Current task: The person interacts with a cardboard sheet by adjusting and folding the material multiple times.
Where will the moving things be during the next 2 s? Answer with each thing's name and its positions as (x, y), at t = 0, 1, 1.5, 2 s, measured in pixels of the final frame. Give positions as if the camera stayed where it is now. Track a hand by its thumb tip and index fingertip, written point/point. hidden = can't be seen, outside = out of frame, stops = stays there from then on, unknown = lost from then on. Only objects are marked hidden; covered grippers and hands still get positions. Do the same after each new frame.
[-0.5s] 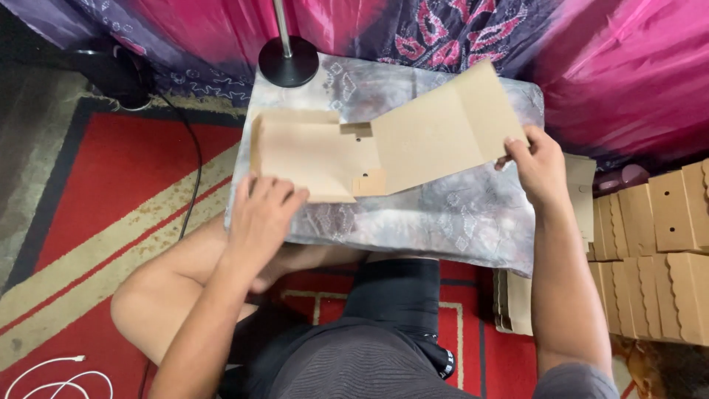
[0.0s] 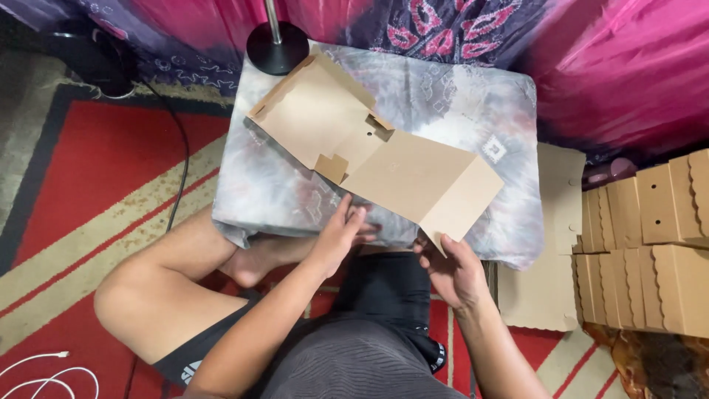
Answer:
brown cardboard box blank: (379, 158) (359, 169) (361, 180) (366, 167)
left hand: (362, 210)/(350, 196) (319, 162)/(311, 169) (323, 153)/(326, 154) (322, 140)/(315, 126)
right hand: (445, 237)/(433, 230) (489, 202)/(452, 182) (437, 200)/(397, 200) (430, 187)/(460, 155)

